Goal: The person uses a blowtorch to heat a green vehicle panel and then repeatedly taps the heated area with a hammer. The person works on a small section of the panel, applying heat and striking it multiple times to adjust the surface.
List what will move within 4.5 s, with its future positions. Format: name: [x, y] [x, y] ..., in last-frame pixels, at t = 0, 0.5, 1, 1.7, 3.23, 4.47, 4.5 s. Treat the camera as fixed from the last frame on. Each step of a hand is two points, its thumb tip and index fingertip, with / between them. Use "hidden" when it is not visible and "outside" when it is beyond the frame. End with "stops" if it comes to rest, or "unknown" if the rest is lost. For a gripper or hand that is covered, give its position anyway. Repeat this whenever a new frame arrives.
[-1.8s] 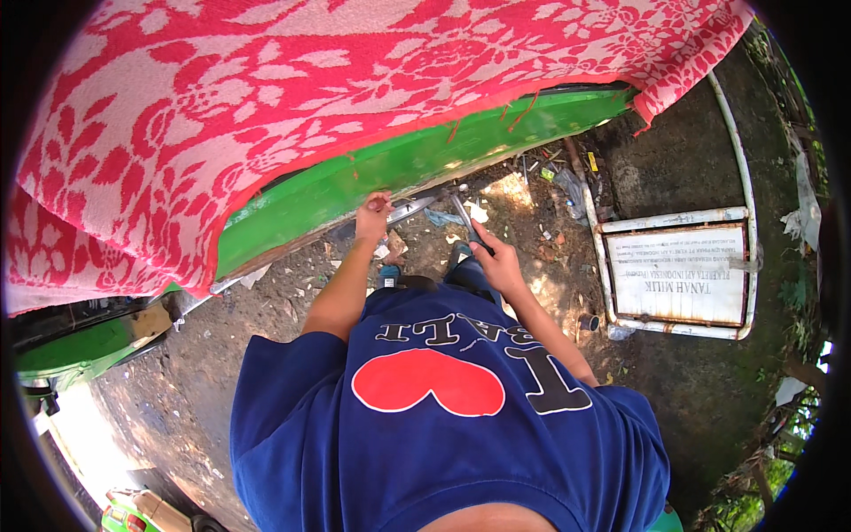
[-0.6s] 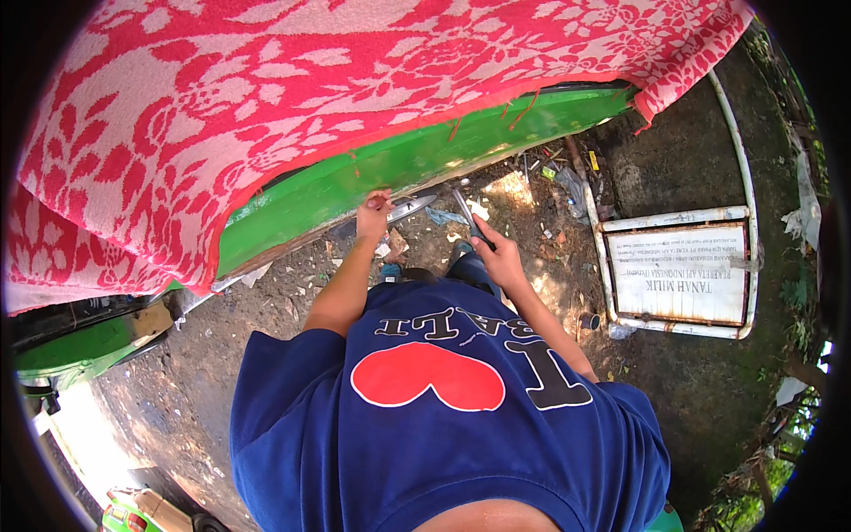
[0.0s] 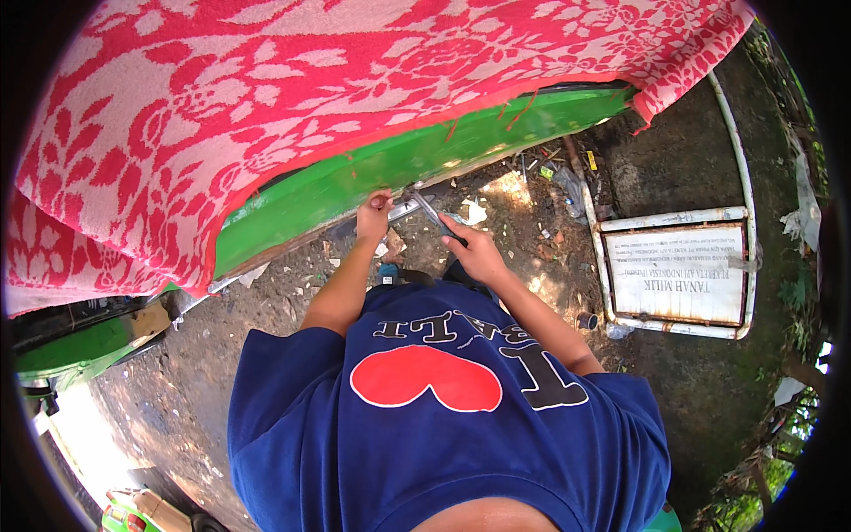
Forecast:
metal hammer with dark grip: [439, 221] [421, 213] [449, 205] [453, 216] [443, 214] stops
red-handled screwdriver: [379, 201] [390, 199] [380, 200] [378, 198] [388, 196] [375, 230] [376, 232]
left hand: [392, 202]/[391, 195] [394, 204]/[393, 198] [390, 200]/[389, 196] [390, 199]/[390, 195] [395, 198]/[393, 193] [389, 224]/[383, 222] [389, 226]/[384, 223]
right hand: [448, 242]/[445, 216] [433, 233]/[422, 209] [455, 228]/[453, 203] [461, 237]/[460, 213] [449, 230]/[446, 204] [453, 232]/[449, 204] [457, 232]/[455, 204]

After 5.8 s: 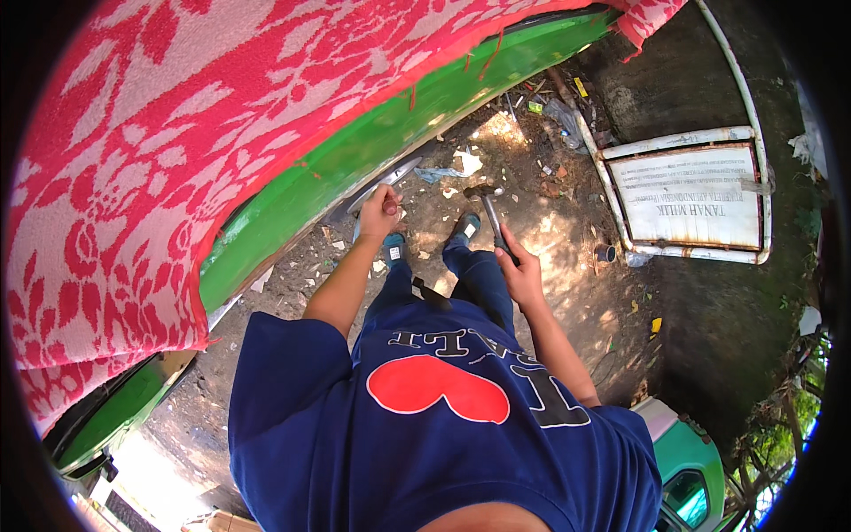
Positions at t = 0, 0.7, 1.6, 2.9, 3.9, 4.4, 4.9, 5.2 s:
metal hammer with dark grip: [497, 235] [490, 233] [498, 235] [470, 215] [457, 201] [456, 208] [490, 214] [486, 218]
red-handled screwdriver: [390, 202] [399, 200] [419, 199] [407, 186] [412, 169] [417, 188] [384, 199] [363, 198]
left hand: [401, 197]/[394, 189] [408, 207]/[407, 194] [418, 204]/[431, 196] [411, 190]/[412, 180] [411, 165]/[406, 161] [414, 184]/[409, 176] [389, 188]/[390, 184] [378, 185]/[375, 181]
right hand: [496, 251]/[500, 229] [492, 250]/[494, 227] [499, 252]/[500, 231] [470, 232]/[473, 210] [464, 220]/[463, 196] [462, 223]/[459, 201] [493, 233]/[493, 211] [490, 235]/[491, 213]

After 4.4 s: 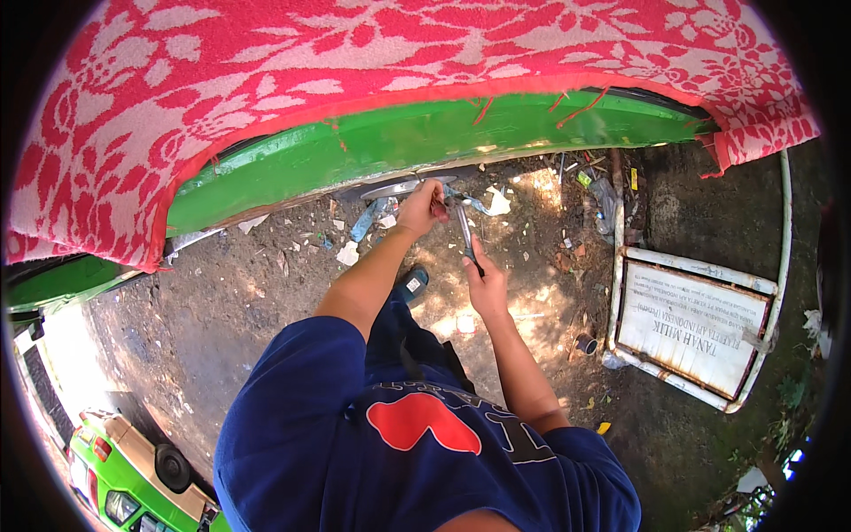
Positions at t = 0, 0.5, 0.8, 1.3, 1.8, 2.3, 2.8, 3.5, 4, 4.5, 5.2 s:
metal hammer with dark grip: [468, 243] [500, 264] [494, 266] [467, 244] [443, 214] [448, 225] [446, 226] [486, 267] [505, 275] [505, 277] [455, 231]
red-handled screwdriver: [436, 205] [399, 201] [378, 191] [411, 177] [413, 180] [418, 178] [408, 173] [399, 221] [376, 207] [412, 209] [402, 173]
left hand: [436, 200]/[435, 189] [409, 193]/[412, 189] [399, 184]/[399, 179] [417, 175]/[415, 167] [419, 177]/[416, 174] [418, 176]/[417, 171] [409, 169]/[411, 164] [416, 221]/[414, 214] [391, 204]/[390, 193] [425, 208]/[422, 200] [420, 175]/[414, 171]
right hand: [467, 261]/[474, 237] [493, 284]/[503, 262] [490, 285]/[501, 263] [462, 267]/[473, 238] [449, 236]/[455, 208] [449, 244]/[455, 216] [445, 236]/[451, 207] [481, 285]/[493, 258] [499, 291]/[510, 267] [497, 296]/[508, 272] [455, 266]/[463, 236]

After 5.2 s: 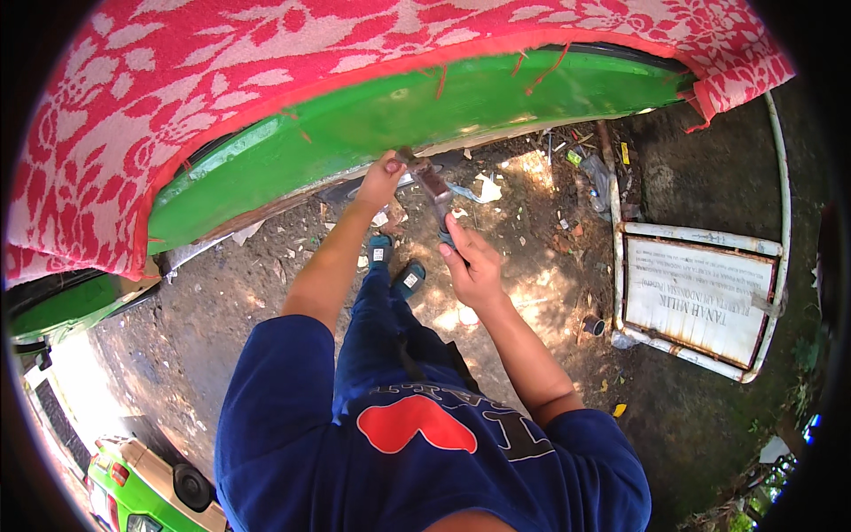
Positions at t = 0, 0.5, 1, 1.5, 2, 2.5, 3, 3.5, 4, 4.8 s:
metal hammer with dark grip: [441, 213] [462, 205] [488, 236] [482, 240] [464, 251] [478, 264] [460, 248] [478, 265] [495, 278] [491, 272]
red-handled screwdriver: [392, 165] [389, 169] [387, 200] [412, 188] [420, 201] [435, 199] [425, 201] [441, 200] [453, 200] [436, 209]
left hand: [410, 166]/[404, 162] [404, 167]/[401, 167] [405, 193]/[402, 190] [417, 193]/[416, 185] [417, 202]/[426, 187] [426, 197]/[436, 189] [425, 198]/[430, 192] [438, 201]/[449, 197] [452, 207]/[455, 204] [436, 213]/[437, 210]
right hand: [445, 248]/[450, 216] [458, 232]/[467, 201] [482, 255]/[493, 229] [478, 262]/[489, 235] [462, 272]/[470, 243] [471, 283]/[481, 260] [456, 272]/[467, 253] [471, 285]/[482, 264] [487, 296]/[501, 275] [484, 290]/[496, 271]

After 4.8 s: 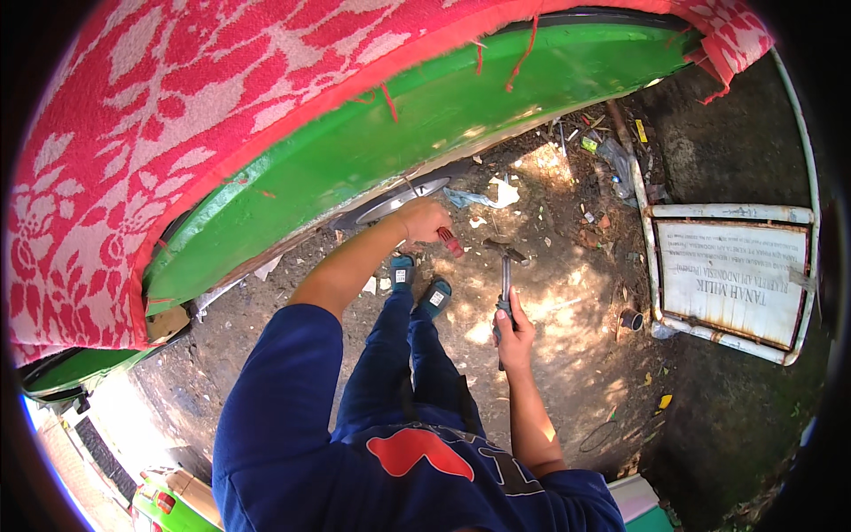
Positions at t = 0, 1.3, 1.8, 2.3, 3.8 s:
metal hammer with dark grip: [504, 293] [482, 272] [499, 251] [510, 241] [476, 255]
red-handled screwdriver: [439, 229] [439, 201] [439, 187] [444, 185] [429, 196]
left hand: [440, 233]/[440, 230] [443, 208]/[441, 202] [449, 193]/[436, 191] [451, 189]/[440, 189] [437, 200]/[434, 197]
right hand: [498, 313]/[510, 290] [469, 293]/[480, 271] [486, 275]/[502, 247] [491, 262]/[509, 233] [457, 280]/[465, 248]

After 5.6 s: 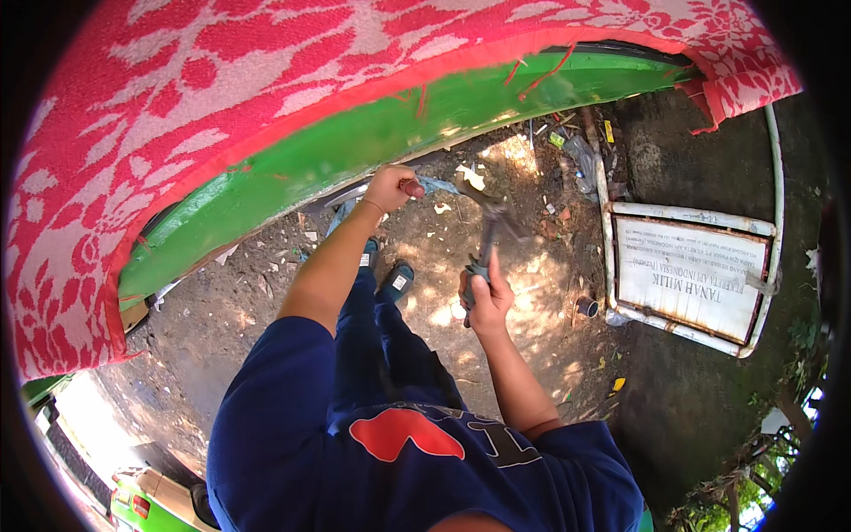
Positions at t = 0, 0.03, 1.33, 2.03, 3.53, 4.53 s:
metal hammer with dark grip: [483, 259] [462, 252] [570, 270] [630, 211] [520, 254] [400, 233]
red-handled screwdriver: [408, 186] [406, 185] [418, 179] [394, 220] [368, 189] [376, 179]
left hand: [413, 188]/[405, 185] [412, 189]/[405, 187] [433, 187]/[418, 180] [410, 223]/[400, 225] [377, 186]/[376, 175] [386, 176]/[382, 173]
right hand: [460, 264]/[469, 233] [457, 270]/[466, 239] [562, 285]/[575, 251] [630, 230]/[630, 195] [520, 278]/[523, 244] [416, 250]/[403, 217]

